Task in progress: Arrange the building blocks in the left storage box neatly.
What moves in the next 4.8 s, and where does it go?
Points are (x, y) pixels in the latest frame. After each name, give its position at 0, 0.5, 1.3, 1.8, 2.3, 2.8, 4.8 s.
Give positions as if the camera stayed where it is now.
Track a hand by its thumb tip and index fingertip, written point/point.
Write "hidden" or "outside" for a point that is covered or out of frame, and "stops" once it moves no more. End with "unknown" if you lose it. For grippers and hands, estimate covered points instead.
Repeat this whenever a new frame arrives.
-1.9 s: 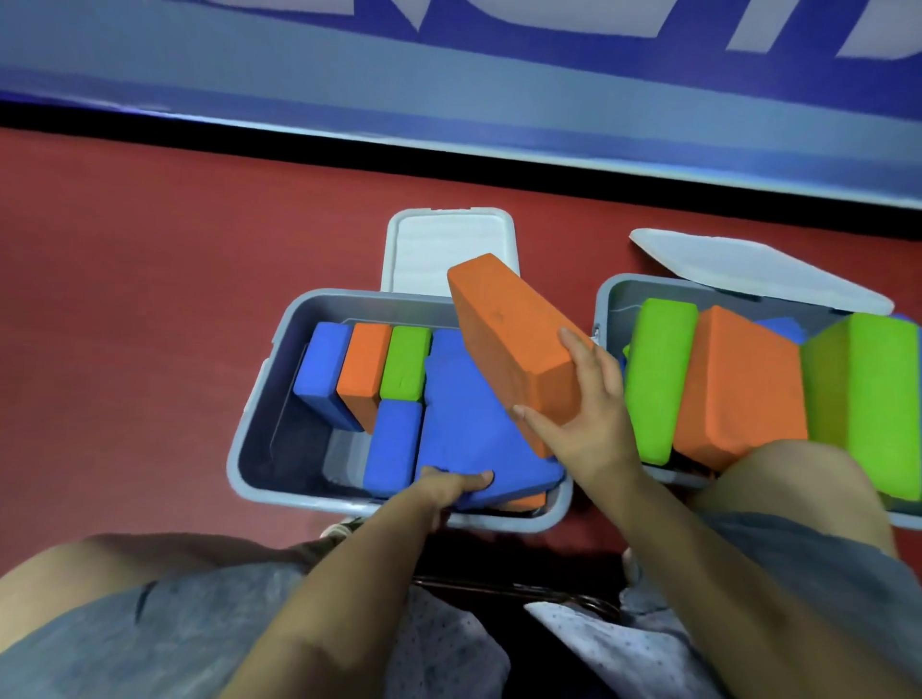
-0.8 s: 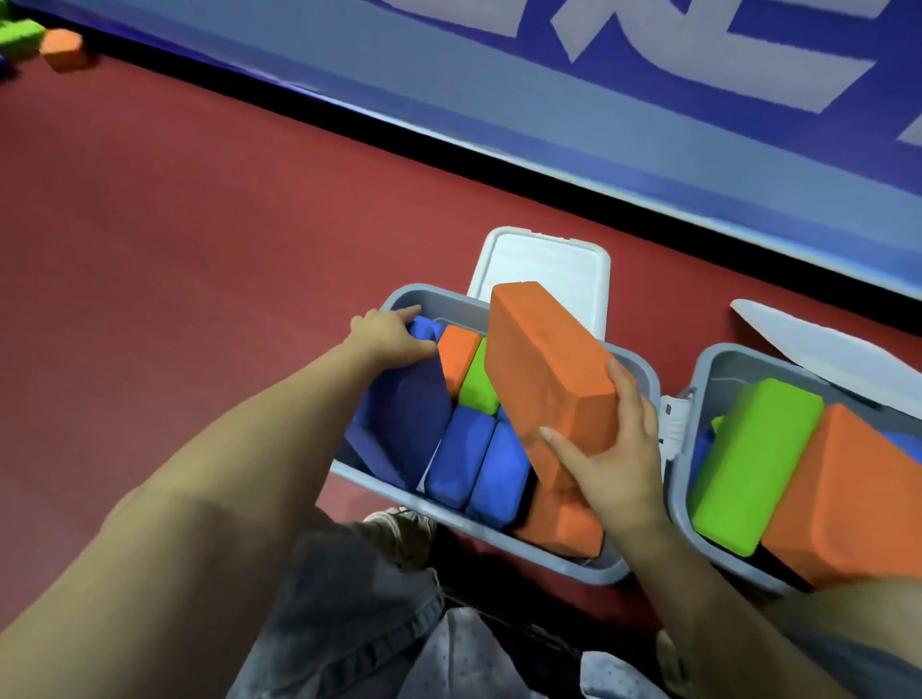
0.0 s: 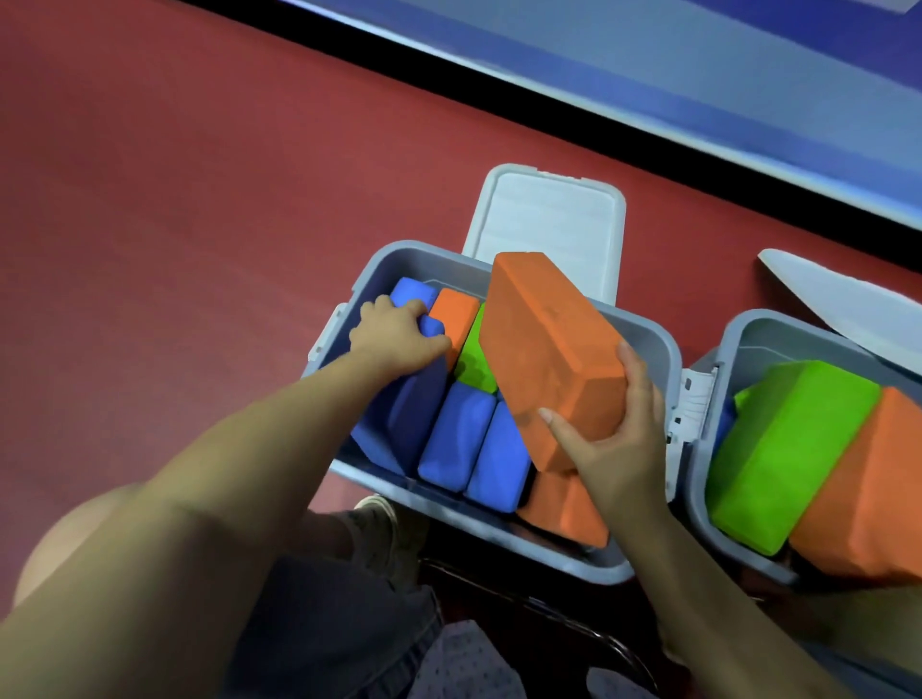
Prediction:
orange foam block: (550, 357) (517, 345) (508, 325) (452, 370) (353, 372) (317, 373) (358, 380)
blue foam block: (403, 406) (409, 438) (389, 428) (406, 420) stops
left hand: (440, 339)/(422, 322) (440, 351)/(414, 355) (441, 378)/(421, 380) (361, 330)/(354, 335) (304, 292)/(338, 337) (348, 334)/(324, 357) (366, 430)/(368, 389)
right hand: (543, 417)/(619, 342) (516, 407)/(584, 330) (512, 402)/(575, 324) (468, 399)/(545, 324) (400, 290)/(441, 301) (334, 325)/(383, 304) (479, 422)/(469, 383)

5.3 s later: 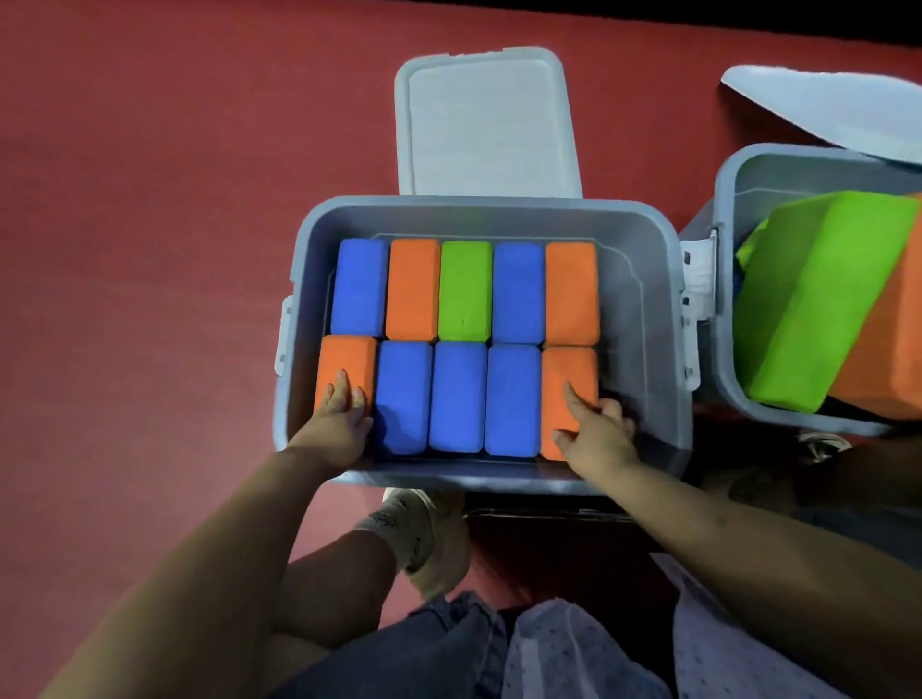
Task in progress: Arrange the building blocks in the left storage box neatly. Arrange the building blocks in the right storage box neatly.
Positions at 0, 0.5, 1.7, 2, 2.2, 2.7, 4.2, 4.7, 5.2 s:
orange foam block: (346, 378) (343, 374) (410, 387) stops
orange foam block: (569, 401) (565, 398) (764, 439) stops
gray storage box: (828, 288) (828, 288) outside outside outside outside outside stops
green foam block: (821, 298) (821, 298) (821, 298) (821, 298) (821, 298) (821, 298) (898, 284) (865, 341) (781, 361)
orange foam block: (890, 339) (890, 339) (890, 339) (890, 339) (890, 339) (890, 339) (885, 369) (825, 362) (912, 311)
left hand: (361, 423)/(358, 394) (359, 404)/(352, 405) (759, 361)/(774, 361) (731, 359)/(757, 372) (717, 374)/(744, 392) (720, 423)/(747, 448) outside outside/(916, 255) (818, 368)/(769, 289)
right hand: (554, 426)/(564, 378) (555, 432)/(556, 373) outside/(891, 425) outside/(912, 423) outside outside/(888, 491) outside (907, 354)/outside outside

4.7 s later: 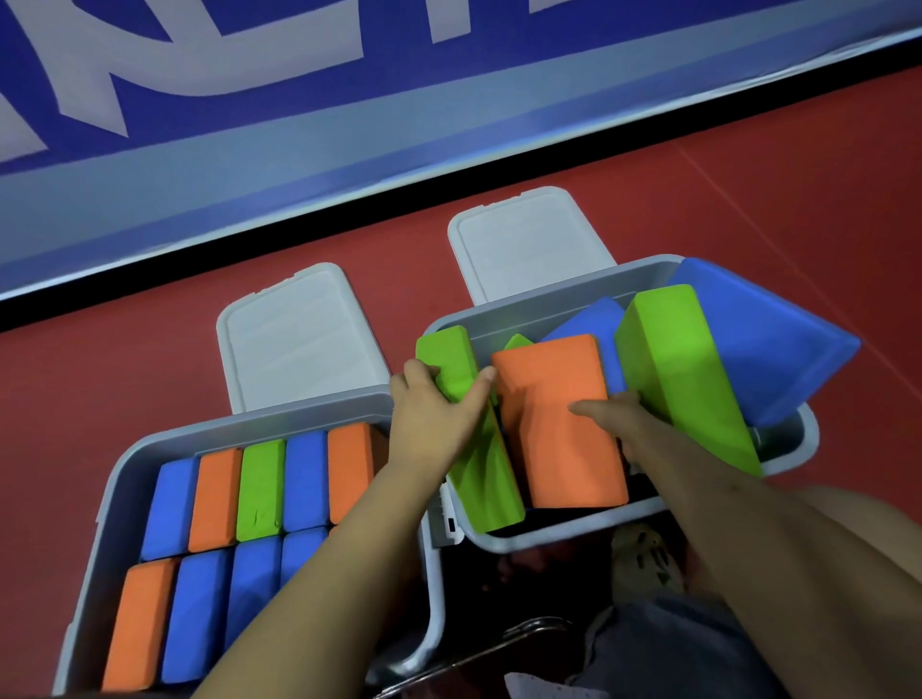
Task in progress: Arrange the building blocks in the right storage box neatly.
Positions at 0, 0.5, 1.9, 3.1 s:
green foam block: (473, 428) (482, 450) (483, 470) (483, 470)
orange foam block: (562, 421) (556, 376) (559, 291) (603, 206)
green foam block: (516, 343) (516, 343) (516, 343) (547, 397)
left hand: (490, 371)/(439, 371) (465, 458)/(424, 408) (474, 276)/(499, 274) (540, 364)/(510, 384)
right hand: (562, 407)/(616, 399) (554, 389)/(614, 306) (524, 342)/(589, 284) (581, 291)/(606, 227)

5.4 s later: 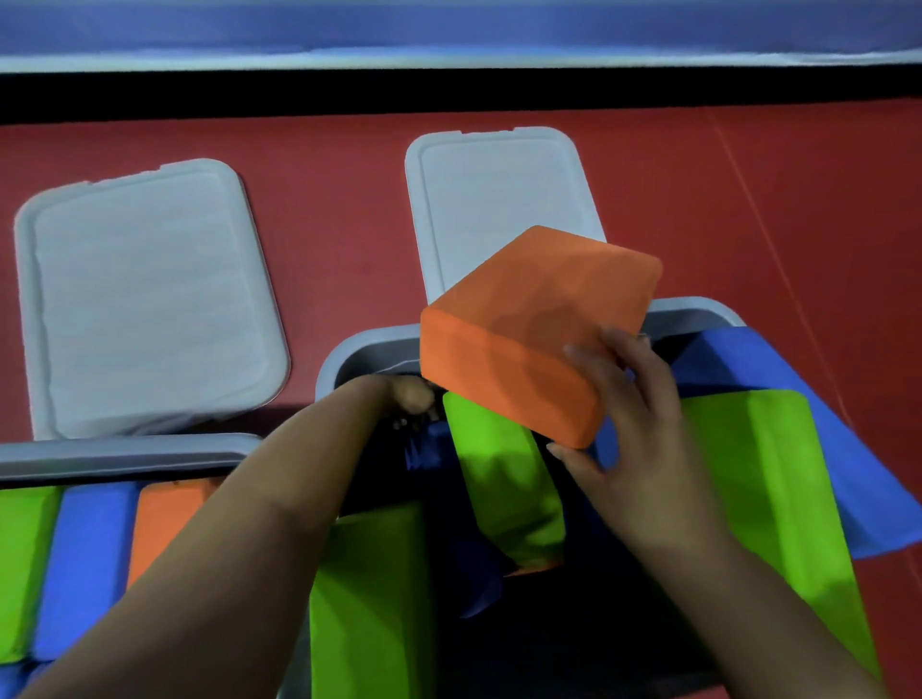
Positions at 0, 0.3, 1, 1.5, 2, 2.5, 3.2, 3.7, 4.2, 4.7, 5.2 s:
orange foam block: hidden (546, 347) (536, 340) (575, 340) (585, 348) (603, 360) (619, 432) (660, 407) (648, 493) outside outside
green foam block: (504, 476) (504, 476) (504, 476) (504, 476) (504, 476) (504, 476) (510, 546) (374, 384) (401, 529) (804, 471) (760, 555)

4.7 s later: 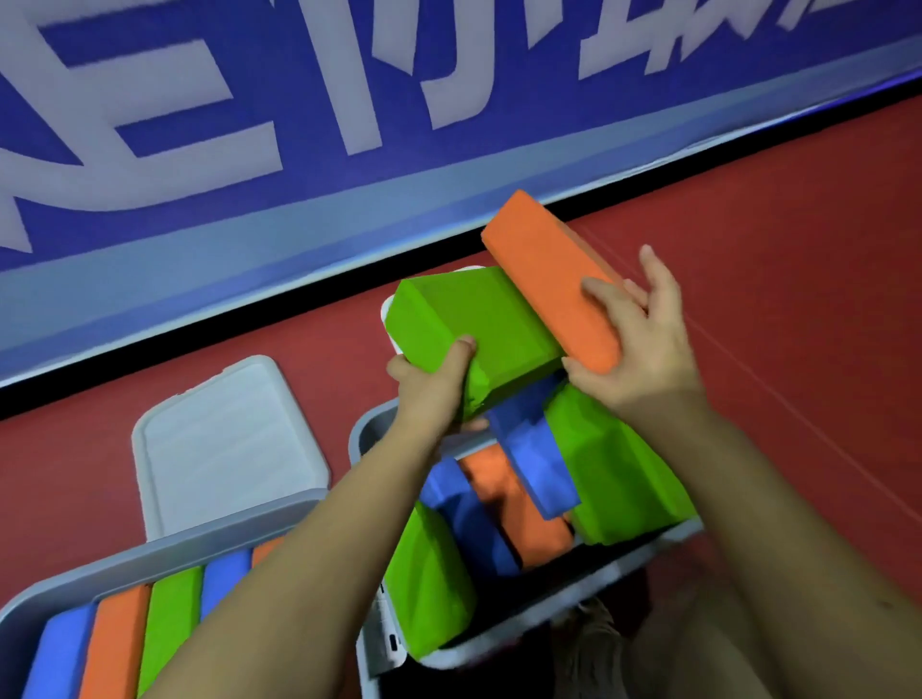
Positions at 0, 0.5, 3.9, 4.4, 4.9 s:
orange foam block: (559, 281) (667, 362) (680, 341) (682, 347) (683, 353)
green foam block: (473, 334) (544, 405) (585, 432) stops
blue foam block: (468, 519) (468, 519) hidden (430, 397) (425, 396)
left hand: (470, 336)/(428, 356) (549, 429)/(564, 431) unknown
right hand: (565, 364)/(583, 287) (584, 393)/(610, 341) (580, 357)/(602, 337) unknown

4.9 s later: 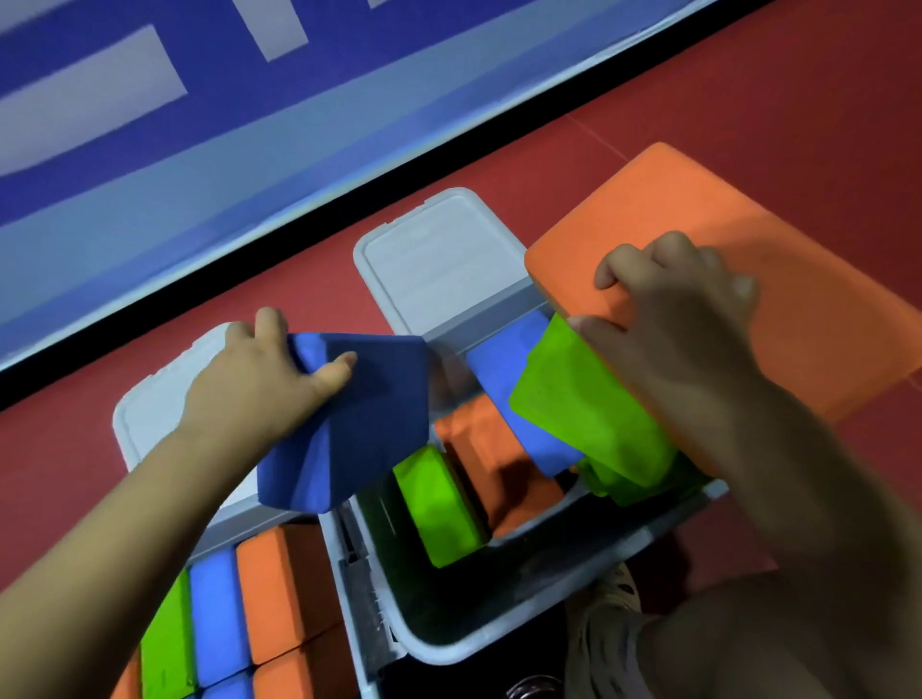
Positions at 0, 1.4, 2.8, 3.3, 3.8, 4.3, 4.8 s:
green foam block: (438, 504) (438, 504) hidden (446, 550) (455, 562) (447, 558) (447, 558)
orange foam block: (720, 300) (725, 303) (711, 302) (727, 307) (728, 303) (723, 290) (754, 292)
blue foam block: (349, 418) (388, 428) (382, 456) (382, 456) (382, 456) (399, 436) (375, 436)
left hand: (345, 356)/(278, 339) (383, 336)/(348, 351) unknown
right hand: (586, 308)/(604, 279) (581, 352)/(594, 323) (589, 327)/(606, 295) (579, 328)/(601, 289) (578, 323)/(600, 285) (571, 361)/(593, 289) (605, 330)/(638, 257)

